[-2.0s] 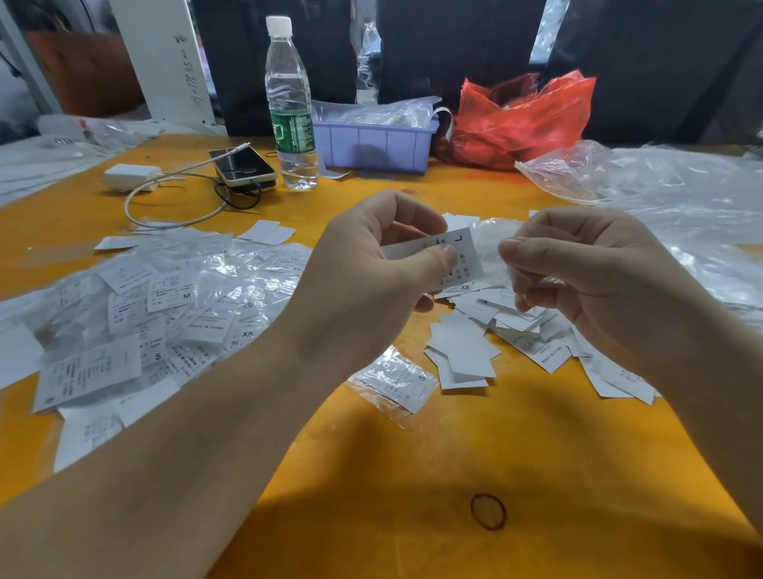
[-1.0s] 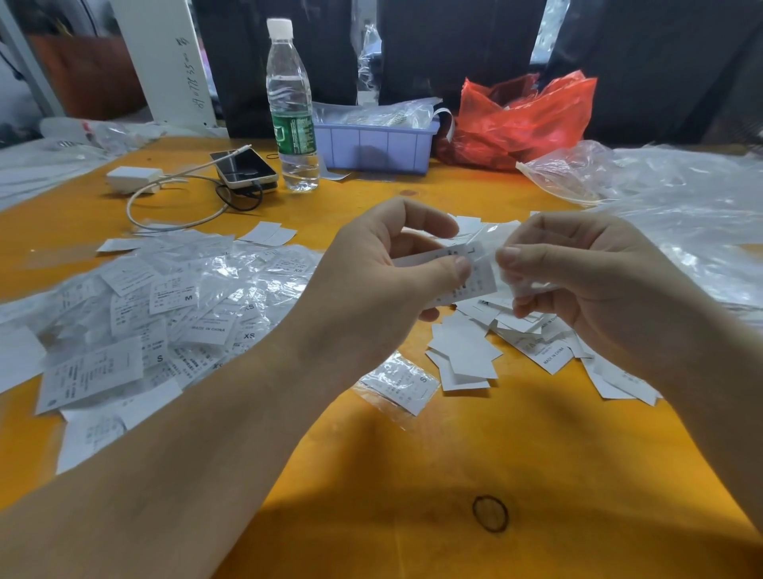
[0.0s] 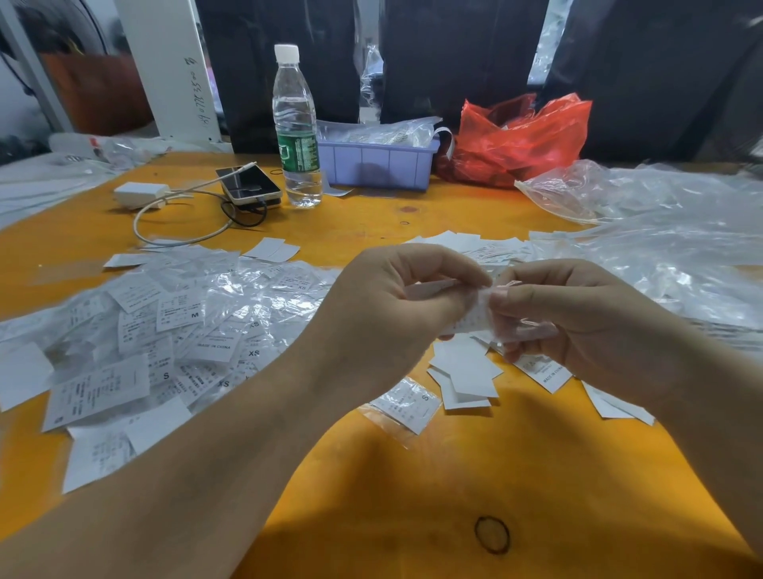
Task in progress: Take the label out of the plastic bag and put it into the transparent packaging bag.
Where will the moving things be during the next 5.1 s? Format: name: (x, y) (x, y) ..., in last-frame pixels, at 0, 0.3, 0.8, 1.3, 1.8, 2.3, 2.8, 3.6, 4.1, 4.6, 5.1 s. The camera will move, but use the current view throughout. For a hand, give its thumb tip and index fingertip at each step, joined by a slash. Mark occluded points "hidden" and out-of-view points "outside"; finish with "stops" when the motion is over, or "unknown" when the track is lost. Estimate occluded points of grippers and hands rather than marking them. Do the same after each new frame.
white size L label: (457, 307) (449, 299) (438, 290) (439, 283) (441, 281) (435, 281) (442, 288) (443, 291) (460, 301) (462, 310) (462, 306)
small transparent packaging bag: (505, 314) (499, 306) (520, 294) (510, 291) (509, 294) (501, 292) (497, 292) (507, 290) (511, 294) (505, 308) (506, 305)
left hand: (472, 294)/(503, 286) (459, 282)/(479, 277) (459, 270)/(455, 258) (451, 259)/(449, 246) (454, 259)/(449, 245) (452, 258)/(445, 242) (459, 268)/(452, 252) (472, 275)/(466, 257) (480, 290)/(475, 261) (473, 286)/(476, 265) (468, 308)/(477, 265)
right hand: (484, 311)/(488, 328) (475, 325)/(478, 323) (511, 288)/(548, 297) (498, 311)/(495, 273) (504, 310)/(476, 271) (504, 310)/(479, 269) (499, 308)/(480, 273) (501, 291)/(492, 292) (489, 292)/(488, 294) (494, 306)/(483, 311) (479, 310)/(485, 317)

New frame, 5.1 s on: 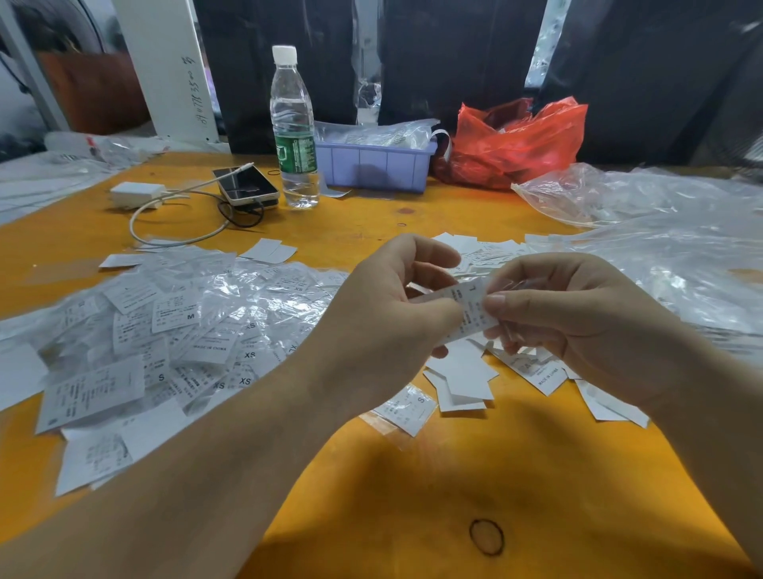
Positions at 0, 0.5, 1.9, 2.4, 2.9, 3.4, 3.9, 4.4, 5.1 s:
white size L label: (458, 309) (455, 303) (469, 303) (482, 297) (480, 297) (476, 309) (485, 338) (496, 313) (477, 321)
small transparent packaging bag: (501, 308) (496, 307) (483, 304) (492, 300) (486, 300) (480, 314) (487, 340) (496, 313) (477, 319)
left hand: (463, 311)/(473, 268) (460, 294)/(455, 272) (458, 288)/(451, 290) (453, 291)/(455, 306) (448, 288)/(453, 304) (453, 283)/(459, 300) (466, 307)/(475, 320) (458, 288)/(469, 284) (455, 294)/(467, 282)
right hand: (474, 313)/(481, 320) (488, 304)/(494, 319) (486, 310)/(474, 321) (494, 302)/(489, 317) (483, 316)/(484, 314) (486, 334)/(466, 295) (458, 334)/(455, 294) (486, 307)/(474, 281) (490, 302)/(479, 293)

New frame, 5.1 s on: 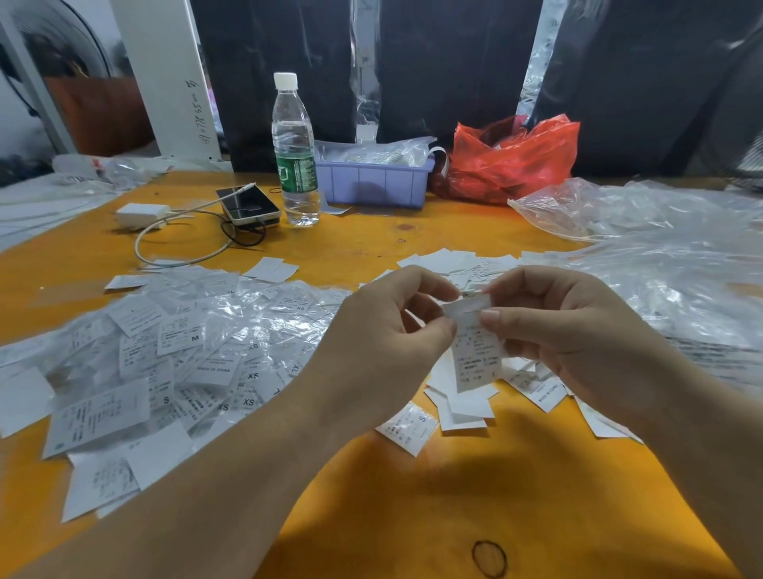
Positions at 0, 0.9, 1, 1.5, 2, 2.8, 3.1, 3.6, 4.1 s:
white size L label: (475, 343) (449, 364) (445, 367) (350, 358) (276, 350) stops
small transparent packaging bag: (475, 340) (449, 362) (445, 365) (350, 355) (276, 348) stops
white size XXL label: hidden hidden hidden hidden (468, 383) (463, 380) (470, 373) (474, 372) (482, 351)
left hand: (453, 314)/(465, 303) (462, 315)/(460, 325) (459, 318)/(458, 324) (363, 318)/(377, 316) (496, 397)/(489, 353) (478, 384)/(492, 376) (483, 364)/(488, 362) (485, 362)/(493, 362) (462, 329)/(487, 333)
right hand: (488, 322)/(477, 313) (478, 325)/(464, 339) (478, 329)/(460, 338) (466, 348)/(465, 352) (483, 331)/(477, 328) (633, 307)/(610, 293) (608, 333)/(622, 328) (621, 323)/(600, 313) (634, 307)/(606, 295)

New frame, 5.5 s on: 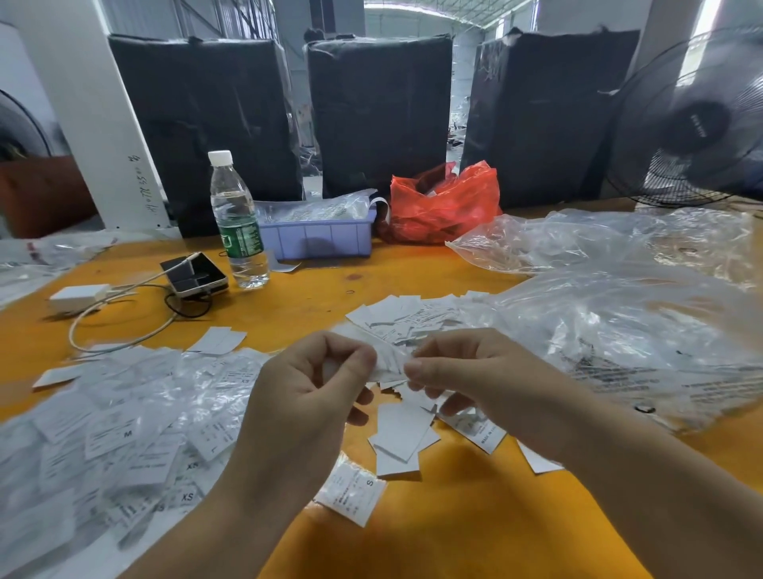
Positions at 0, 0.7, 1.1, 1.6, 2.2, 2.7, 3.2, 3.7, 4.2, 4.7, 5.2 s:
white size XXL label: (355, 362) (339, 378) (360, 395) (347, 384) (347, 346) (363, 360) (376, 365) (373, 363) (349, 336) (352, 336) (359, 344)
small transparent packaging bag: (379, 352) (399, 360) (420, 408) (409, 391) (432, 404) (435, 398) (435, 400) (435, 399) (425, 401) stops
left hand: (375, 349)/(384, 359) (375, 351)/(384, 369) (412, 379)/(411, 392) (401, 371)/(394, 379) (361, 349)/(359, 337) (372, 361)/(367, 340) (381, 362)/(388, 367) (383, 383)/(383, 368) (356, 341)/(368, 335) (356, 342)/(369, 338) (369, 361)/(379, 342)
right hand: (397, 372)/(395, 379) (417, 357)/(424, 358) (400, 392)/(401, 387) (403, 382)/(403, 391) (403, 393)/(413, 407) (401, 388)/(415, 403) (399, 399)/(417, 406) (407, 397)/(417, 403) (398, 406)/(414, 411) (400, 401)/(415, 407) (408, 388)/(417, 398)

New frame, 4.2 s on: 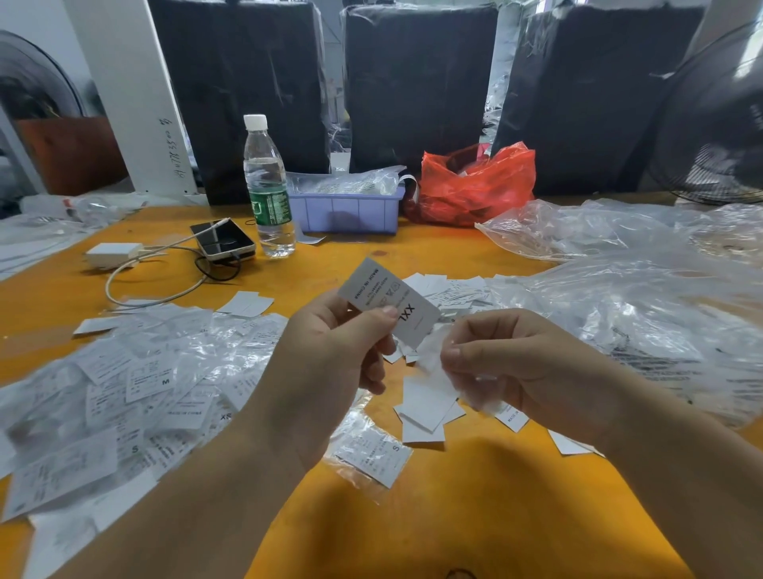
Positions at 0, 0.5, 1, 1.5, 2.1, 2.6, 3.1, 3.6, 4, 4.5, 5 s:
small transparent packaging bag: (463, 371) (464, 370) (465, 370) (462, 360) (466, 351) (470, 346) (479, 349) (479, 341) (474, 342) stops
left hand: (393, 308)/(409, 302) (395, 309)/(409, 305) (409, 328)/(417, 310) (399, 309)/(398, 292) (397, 313)/(411, 298) (409, 317)/(407, 297) (407, 313)/(432, 303) (413, 315)/(439, 305) (406, 308)/(424, 294) (401, 310)/(418, 296) (414, 317)/(428, 304)
right hand: (435, 374)/(450, 380) (438, 368)/(452, 376) (446, 357)/(453, 368) (442, 361)/(455, 370) (440, 354)/(460, 368) (465, 336)/(474, 364) (477, 324)/(478, 365) (485, 317)/(474, 360) (479, 323)/(465, 350) (476, 325)/(464, 354) (473, 334)/(460, 357)

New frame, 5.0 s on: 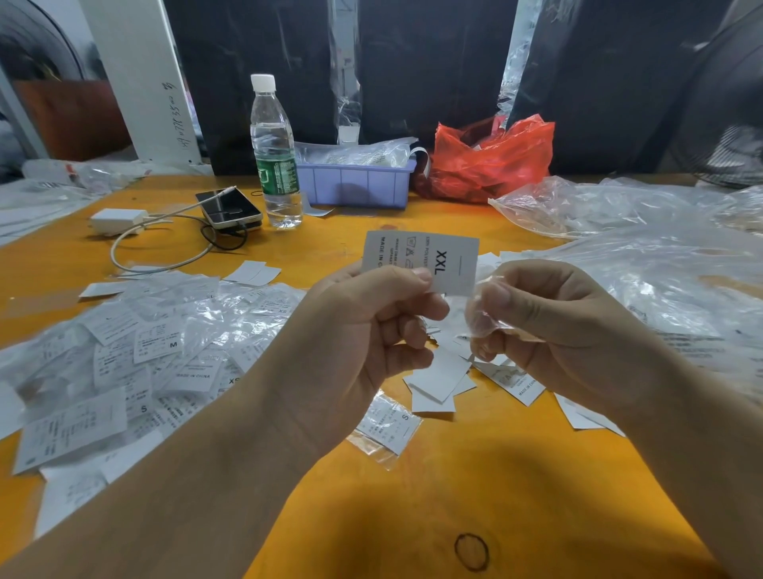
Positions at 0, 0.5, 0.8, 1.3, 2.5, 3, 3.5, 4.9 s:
white size XXL label: (420, 263) (425, 268) (426, 275) (419, 277) (427, 298) (442, 308) (458, 303) (495, 309)
small transparent packaging bag: (492, 309) (492, 307) (495, 322) (478, 322) (476, 328) (469, 317) (473, 308) (493, 309)
left hand: (433, 280)/(449, 268) (435, 293)/(446, 282) (442, 298)/(464, 283) (451, 295)/(460, 294) (420, 278)/(445, 293) (454, 307)/(460, 299) (418, 281)/(437, 303) (449, 310)/(457, 310)
right hand: (498, 298)/(481, 323) (494, 302)/(484, 322) (483, 307)/(485, 325) (477, 309)/(470, 328) (471, 309)/(469, 327) (465, 312)/(452, 322) (466, 306)/(460, 323) (465, 316)/(446, 323)

